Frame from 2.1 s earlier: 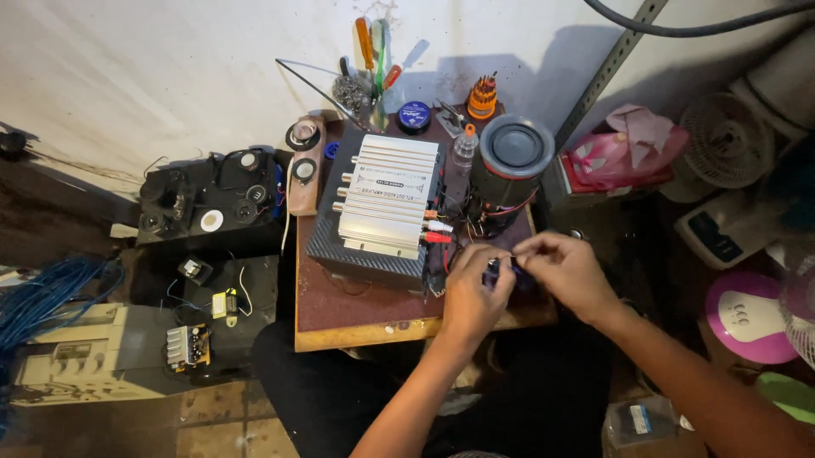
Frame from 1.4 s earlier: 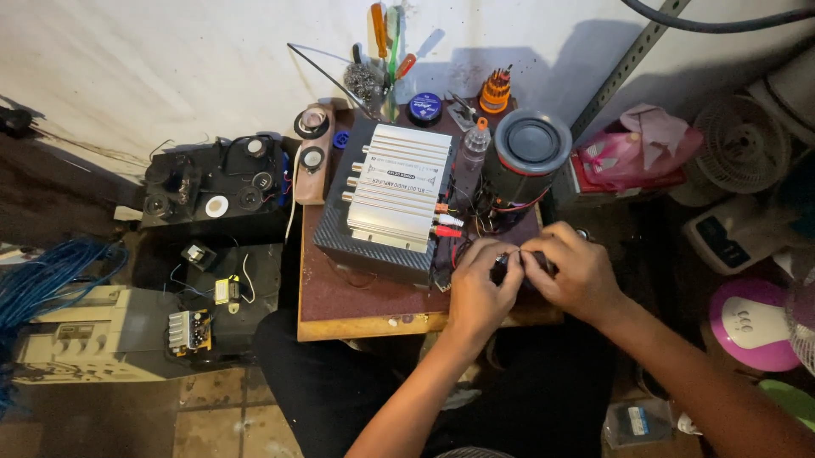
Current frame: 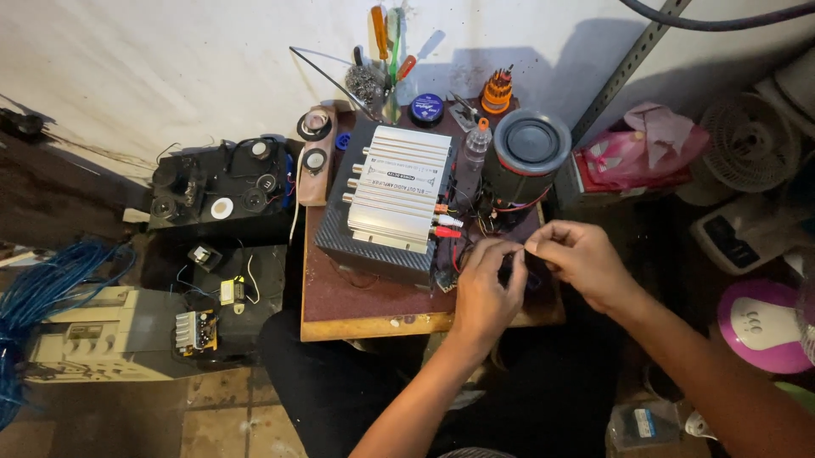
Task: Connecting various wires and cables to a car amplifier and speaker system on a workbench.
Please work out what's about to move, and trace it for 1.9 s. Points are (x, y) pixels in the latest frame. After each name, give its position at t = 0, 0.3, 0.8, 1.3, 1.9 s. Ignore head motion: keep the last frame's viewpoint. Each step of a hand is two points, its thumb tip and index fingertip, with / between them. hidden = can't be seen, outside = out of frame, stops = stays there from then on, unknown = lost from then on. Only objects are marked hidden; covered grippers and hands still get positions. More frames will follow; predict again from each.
thin black wire with connector: (522, 248) (515, 240) (513, 235) (479, 228) (470, 212)
left hand: (521, 251)/(520, 246) (510, 246)/(515, 236) (514, 238)/(516, 233) (465, 234)/(470, 227) (411, 185)/(391, 153)
right hand: (534, 247)/(529, 249) (528, 257)/(517, 231) (506, 243)/(505, 234) (494, 224)/(491, 221) (478, 212)/(472, 207)

